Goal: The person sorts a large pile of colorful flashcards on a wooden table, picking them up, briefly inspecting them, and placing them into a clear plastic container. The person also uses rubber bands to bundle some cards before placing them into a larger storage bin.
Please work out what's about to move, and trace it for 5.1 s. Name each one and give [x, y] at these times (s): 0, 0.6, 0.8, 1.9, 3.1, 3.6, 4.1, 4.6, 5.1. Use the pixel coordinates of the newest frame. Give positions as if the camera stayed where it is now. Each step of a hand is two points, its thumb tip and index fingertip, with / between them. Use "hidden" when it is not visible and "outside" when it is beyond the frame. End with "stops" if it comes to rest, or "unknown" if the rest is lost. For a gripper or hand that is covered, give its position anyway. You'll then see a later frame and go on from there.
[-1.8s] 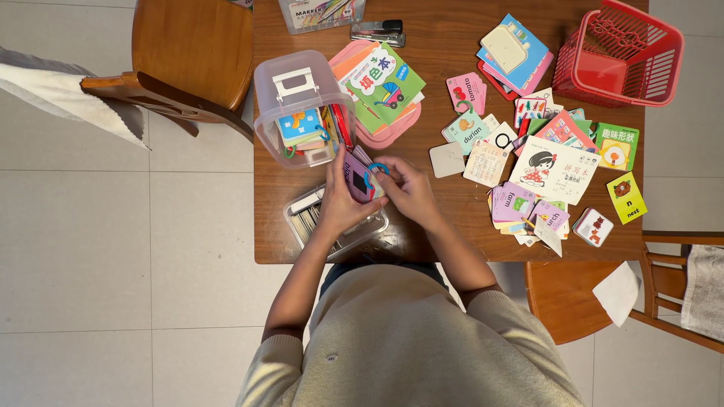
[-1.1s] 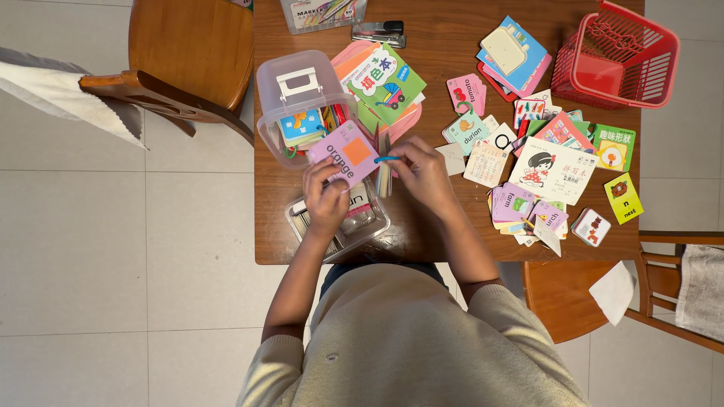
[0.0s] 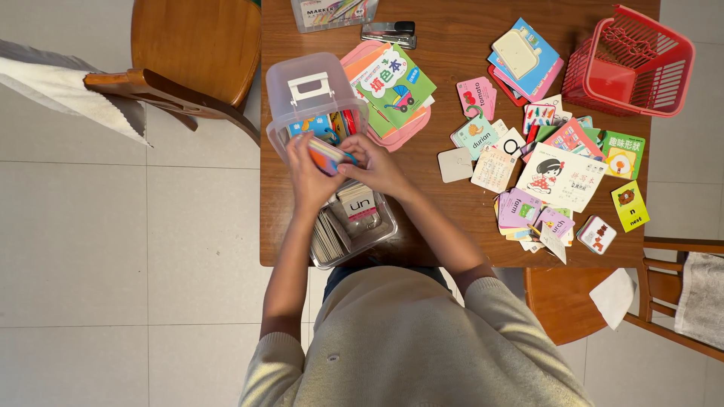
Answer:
flashcard bundle with blue ring: [329, 156] [323, 159] [307, 145] [300, 108] stops
tomato flashcard bundle with green ring: [475, 114] [475, 114] [475, 114] [475, 114] [404, 147] [322, 143] [303, 130] [304, 129] [301, 86]
left hand: [344, 169]/[314, 134] [302, 170]/[285, 146] [283, 161]/[265, 146] [400, 165]/[389, 136] [375, 147]/[379, 138] [291, 135]/[302, 132] [287, 152]/[259, 141] [298, 148]/[280, 138] [312, 152]/[266, 132]
right hand: [343, 170]/[344, 149] [339, 163]/[336, 147] [323, 146]/[319, 135] [443, 146]/[445, 141] [414, 151]/[415, 130] [342, 145]/[343, 132] [316, 120]/[327, 122] [318, 141]/[324, 108] [350, 148]/[355, 123]

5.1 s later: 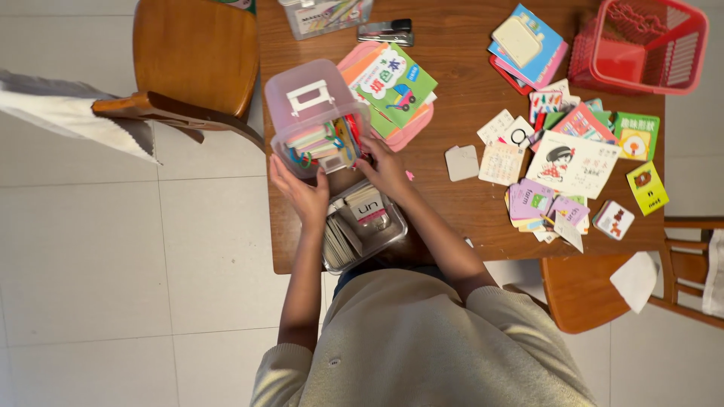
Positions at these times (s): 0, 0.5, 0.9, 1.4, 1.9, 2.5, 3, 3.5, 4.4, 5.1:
white and blue 'yin' card: [496, 128] [496, 128] [496, 128] [458, 134] [472, 155] [440, 161] [478, 175] [439, 176] [397, 199] [375, 205]
white and pink 'o' card: [518, 136] [518, 136] [518, 136] [495, 118] [503, 108] [512, 162] hidden hidden hidden hidden
beige text card with red picture side: [501, 163] [501, 163] [485, 143] [500, 150] [500, 150] [500, 150] [500, 150] [466, 164] [458, 160] hidden
left hand: [321, 170]/[273, 155] [418, 169]/[402, 138] [477, 161]/[467, 132] [471, 176]/[464, 141] [477, 169]/[466, 140] [457, 170]/[445, 139] [486, 200]/[465, 151] [456, 186]/[419, 158] [420, 198]/[385, 175] [313, 229]/[268, 220]
right hand: [358, 162]/[361, 137] [480, 161]/[486, 153] [470, 165]/[482, 123] [476, 146]/[463, 111] [480, 122]/[486, 106] [484, 157]/[486, 146] [474, 169]/[464, 155] [455, 168]/[479, 144] [478, 145]/[480, 143] [325, 217]/[312, 204]

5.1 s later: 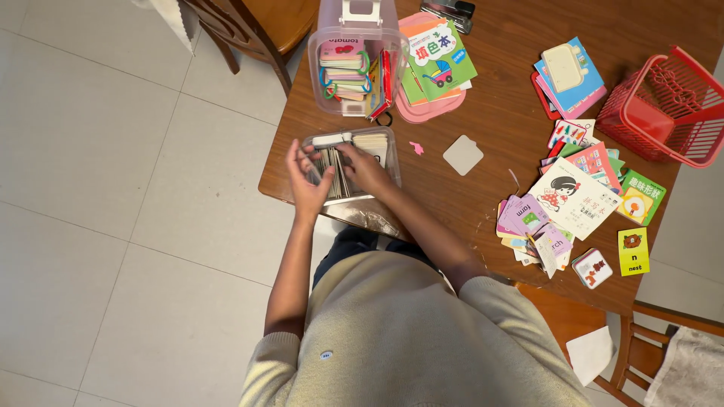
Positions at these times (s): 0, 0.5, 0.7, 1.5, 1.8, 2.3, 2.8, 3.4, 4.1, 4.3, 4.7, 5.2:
purple flashcard bundle with yellow ring: [534, 228] [534, 228] [534, 228] [534, 228] [534, 228] [541, 217] [561, 215] [519, 197] [380, 158] [365, 153] [366, 151] [394, 170]
white and blue 'yin' card: [406, 172] [385, 170] [380, 169] [395, 162] [412, 160] [412, 160] [412, 160] [412, 160] [412, 160] [412, 160] hidden hidden
white and green 'z' card: hidden hidden hidden hidden hidden hidden hidden hidden [452, 164] [424, 166] [400, 179] [405, 187]
left hand: [333, 168]/[296, 141] [390, 181]/[372, 137] [384, 176]/[368, 136] [390, 173]/[391, 146] [447, 189]/[457, 163] [527, 224]/[543, 197] [551, 240]/[552, 185] [498, 198]/[507, 200] [358, 157]/[372, 142] [341, 152]/[359, 138] [346, 148]/[366, 139] [388, 178]/[394, 154]
right hand: [346, 167]/[340, 149] [391, 171]/[387, 157] [384, 169]/[379, 157] [399, 164]/[400, 152] [515, 202]/[518, 197] [546, 222]/[550, 216] [568, 224]/[558, 220] [534, 228]/[564, 214] [473, 155]/[453, 131] [426, 155]/[428, 141] [402, 170]/[405, 158] [393, 165]/[401, 150]

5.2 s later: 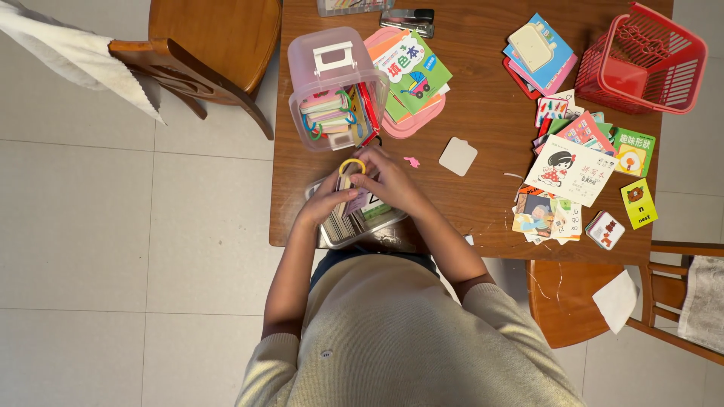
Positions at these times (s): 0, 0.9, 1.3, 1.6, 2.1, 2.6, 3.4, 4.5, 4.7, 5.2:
purple flashcard bundle with yellow ring: [353, 190] [346, 169] [341, 117] [317, 123] [328, 71] stops
white workbook with cartoon girl: [570, 171] [570, 171] [570, 171] [570, 171] [570, 171] [570, 171] [582, 170] [501, 132] stops
white and green 'k' card: hidden hidden hidden hidden hidden hidden hidden [532, 180] [519, 180] [467, 195]
left hand: [353, 193]/[355, 166] [345, 197]/[343, 141] [318, 153]/[291, 119] [318, 156]/[295, 126] [364, 172]/[353, 144] [445, 198]/[449, 171] [505, 187]/[491, 159] [480, 176]/[467, 151] [504, 176]/[512, 190] [476, 182]/[479, 181]
right hand: [352, 181]/[357, 165] [362, 162]/[366, 144] [354, 123]/[357, 116] [322, 127]/[320, 108] [372, 161]/[373, 143] [497, 198]/[500, 190] [557, 192]/[555, 189] [535, 173]/[544, 168] [535, 190]/[539, 182] [503, 225]/[517, 197]

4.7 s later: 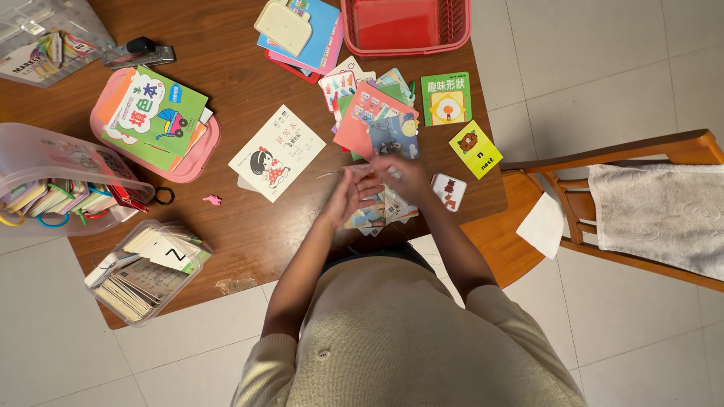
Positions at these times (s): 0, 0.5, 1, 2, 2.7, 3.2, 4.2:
white and green 'k' card: [364, 167] [338, 195] [357, 223] [358, 226] [351, 206] [334, 189] hidden
white and green 'd' card: hidden [390, 183] [384, 182] [366, 185] [373, 173] [362, 202] [334, 194]
left hand: [349, 170]/[374, 174] [338, 181]/[348, 173] [371, 211]/[378, 204] [343, 185]/[364, 182] [332, 181]/[366, 183] [319, 171]/[347, 164] [327, 188]/[347, 175]
right hand: [377, 175]/[376, 165] [393, 205]/[394, 171] [384, 196]/[391, 166] [378, 178]/[380, 159] [394, 177]/[402, 174] [388, 207]/[395, 206] [357, 173]/[359, 162]

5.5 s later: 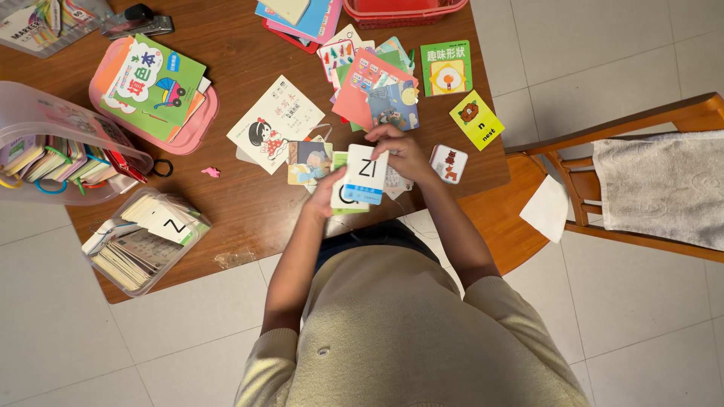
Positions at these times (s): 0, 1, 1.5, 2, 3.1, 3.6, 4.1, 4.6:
white and green 'd' card: [346, 194] [330, 208] [330, 212] [305, 205] [341, 202] [312, 223] hidden hidden
white and blue 'zi' card: [365, 174] [323, 177] [330, 181] [299, 175] [343, 170] hidden hidden hidden
white and blue 'ye' card: hidden [364, 177] [364, 177] [329, 146] [385, 147] [301, 192] [241, 234] [206, 219]
square card with flowers and beige text side: [396, 181] [375, 149] [375, 146] [376, 166] [443, 163] stops
left hand: [345, 166]/[366, 167] [322, 180]/[340, 164] [326, 189]/[343, 170] [300, 180]/[315, 166] [338, 175]/[364, 163] [293, 199]/[308, 185] [249, 215]/[266, 208] [192, 223]/[187, 200]
right hand: [378, 158]/[372, 158] [384, 139]/[385, 139] [393, 139]/[389, 140] [393, 158]/[387, 158] [402, 162]/[402, 154] [316, 191]/[307, 183] [250, 265]/[191, 232] [209, 203]/[199, 200]

